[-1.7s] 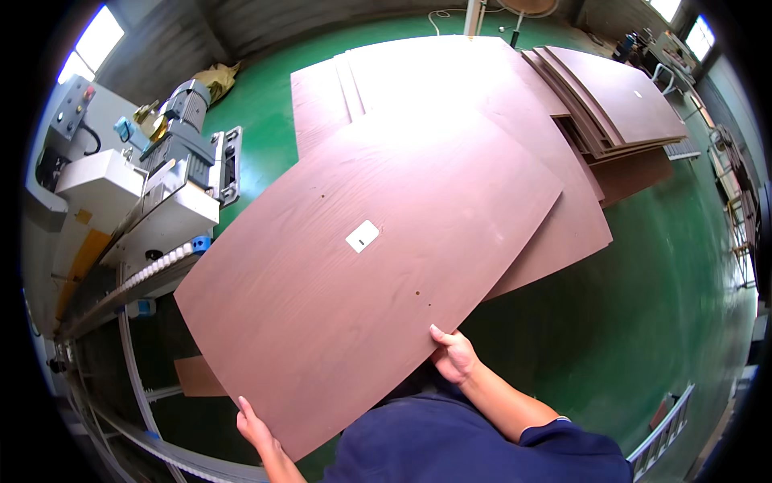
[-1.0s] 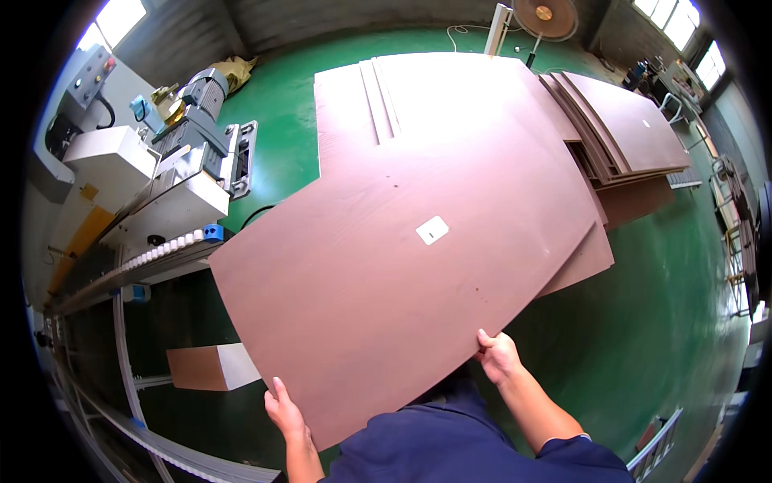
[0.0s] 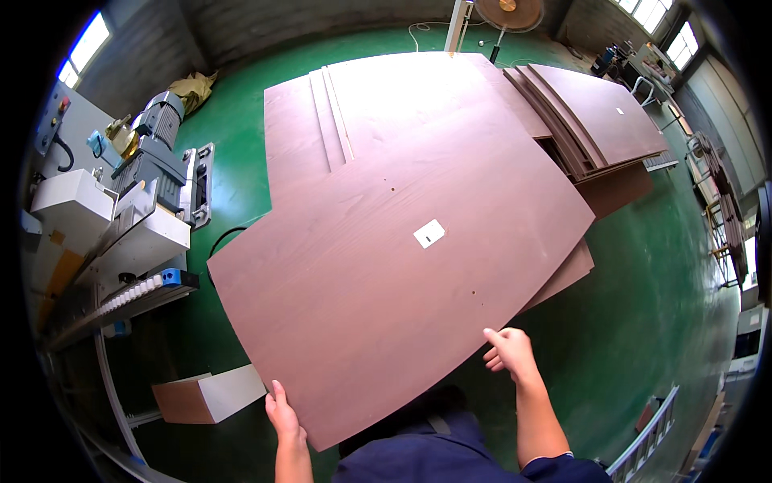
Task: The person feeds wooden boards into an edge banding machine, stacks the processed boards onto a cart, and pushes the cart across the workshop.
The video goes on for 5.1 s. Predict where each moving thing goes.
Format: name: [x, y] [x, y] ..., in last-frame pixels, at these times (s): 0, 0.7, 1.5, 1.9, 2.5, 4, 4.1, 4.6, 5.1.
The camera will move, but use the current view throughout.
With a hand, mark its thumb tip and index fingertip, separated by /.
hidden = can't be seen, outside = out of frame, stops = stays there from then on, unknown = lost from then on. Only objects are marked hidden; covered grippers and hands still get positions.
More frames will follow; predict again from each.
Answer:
rectangular brown wooden board: [404, 266] [395, 221] [449, 175] [442, 181] [414, 195] [237, 233] stops
left hand: [273, 383]/[286, 384] [366, 359]/[371, 356] [373, 325]/[339, 304] [416, 373]/[400, 339] [413, 357]/[392, 333] outside outside stops
right hand: [489, 332]/[491, 342] [495, 196]/[517, 185] [526, 242]/[545, 220] [546, 233]/[557, 216] [445, 260]/[448, 235] [331, 298]/[336, 274] [332, 299]/[337, 276] [333, 310]/[339, 286] [327, 307]/[334, 284]

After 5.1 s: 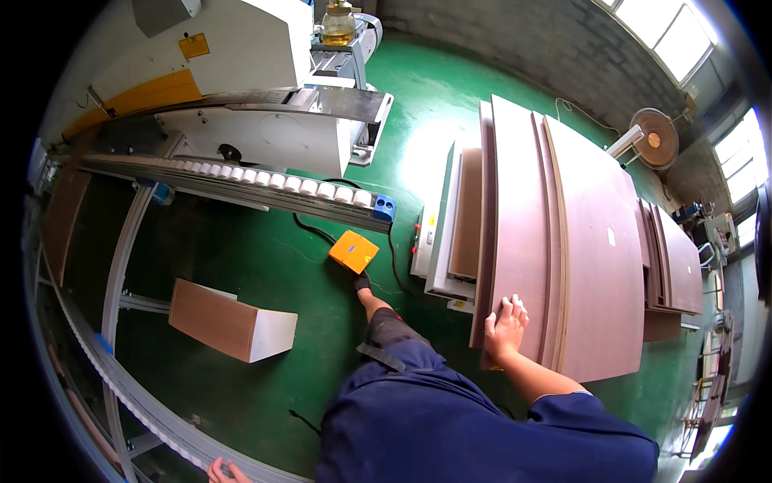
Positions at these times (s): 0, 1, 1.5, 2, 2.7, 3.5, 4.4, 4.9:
L-shaped brown board with round sticker: [66, 205] [66, 205] [66, 205] [66, 205] [66, 205] [133, 317] [240, 325] [332, 363]
left hand: [232, 465]/[222, 462] [235, 461]/[229, 462] [233, 455]/[226, 457] [229, 453]/[223, 455] [221, 456]/[213, 463] [200, 459]/[195, 461] [184, 418]/[187, 413] [251, 453]/[254, 434]
right hand: [493, 316]/[507, 300] [504, 303]/[516, 295] [493, 297]/[512, 282] [353, 336]/[347, 308] [239, 333]/[240, 331] [255, 351]/[248, 357] [404, 399]/[390, 401] [483, 413]/[477, 403]

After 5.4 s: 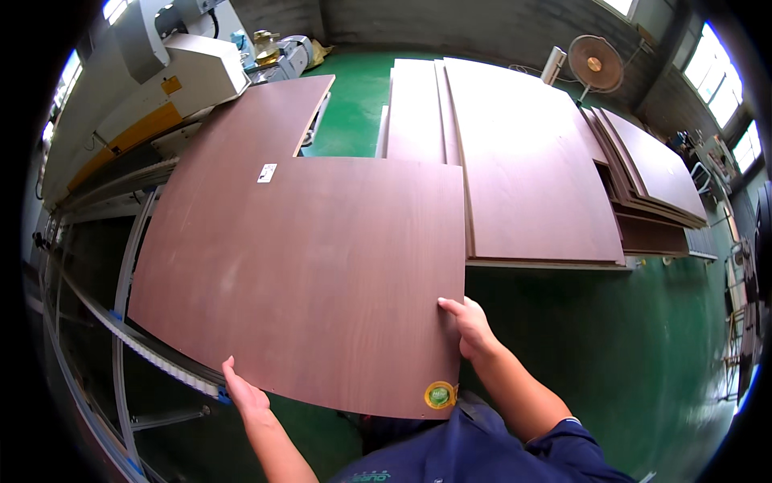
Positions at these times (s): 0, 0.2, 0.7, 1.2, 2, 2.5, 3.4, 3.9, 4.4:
L-shaped brown board with round sticker: [283, 242] [323, 245] [440, 259] [539, 276] [557, 241] [527, 186] [502, 151] [501, 136] [480, 163]
left hand: [229, 358]/[241, 350] [248, 363]/[260, 355] [300, 378]/[311, 356] [370, 384]/[381, 360] [403, 282]/[402, 279] [426, 246]/[408, 241] [377, 189]/[359, 198] [394, 159]/[376, 169] [385, 221]/[372, 231]
right hand: [443, 301]/[437, 297] [472, 298]/[463, 299] [536, 306]/[528, 308] [591, 340]/[584, 339] [591, 369]/[584, 366] [536, 325]/[520, 322] [550, 263]/[563, 252] [552, 244]/[566, 235] [552, 241]/[566, 234]

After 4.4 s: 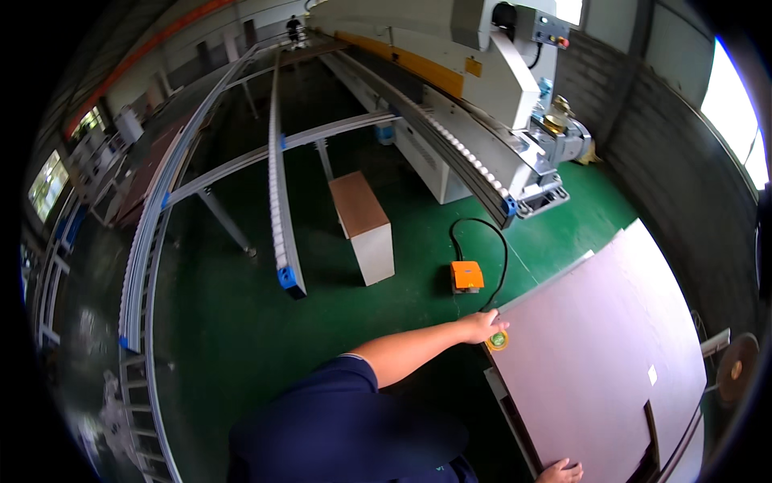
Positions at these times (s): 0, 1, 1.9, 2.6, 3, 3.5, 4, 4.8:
L-shaped brown board with round sticker: [597, 362] [512, 257] stops
left hand: [507, 325]/[492, 319] [368, 374]/[361, 383] [304, 241]/[293, 227] stops
right hand: [566, 462]/[578, 468] [575, 403]/[586, 404] [558, 351]/[568, 355] [557, 354]/[565, 356] [555, 350]/[563, 354] [552, 348]/[564, 353] [550, 345]/[561, 354] [554, 348]/[564, 348]

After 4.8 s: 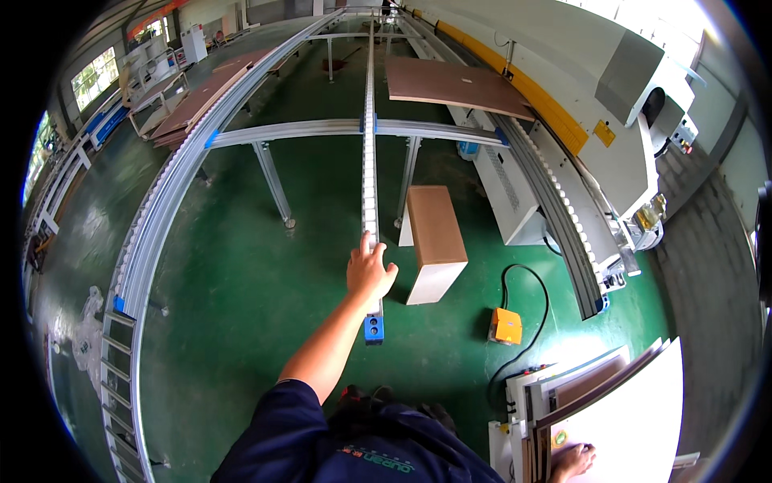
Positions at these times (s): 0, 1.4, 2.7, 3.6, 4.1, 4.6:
brown board with small corner notch: [456, 85] [456, 85] [596, 234] [589, 341] [582, 439] outside
left hand: [393, 264]/[385, 247] [395, 264]/[388, 248] [374, 246]/[360, 234] [422, 181]/[407, 176] [450, 232]/[422, 228] [495, 339]/[471, 325]
right hand: [582, 446]/[587, 447] [464, 243]/[458, 249] [450, 323]/[445, 323] [453, 465]/[452, 455] outside outside

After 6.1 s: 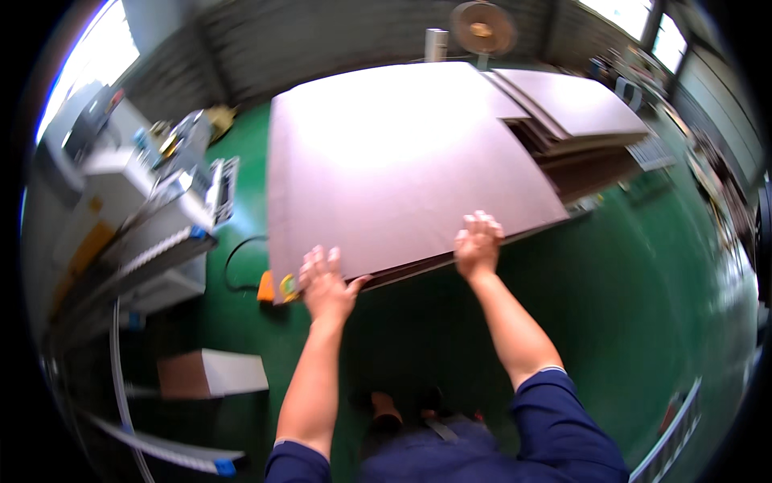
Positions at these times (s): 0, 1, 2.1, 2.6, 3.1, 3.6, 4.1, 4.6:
brown board with small corner notch: [404, 163] [373, 142] stops
left hand: [365, 277]/[333, 250] [186, 452]/[170, 459] [167, 460]/[152, 461] [167, 454]/[152, 458] unknown
right hand: [464, 233]/[471, 218] [381, 184]/[390, 171] [320, 182]/[323, 164] [319, 188]/[332, 171] [345, 191]/[349, 172] [326, 210]/[334, 197] [338, 227]/[344, 217] [333, 270]/[340, 262]

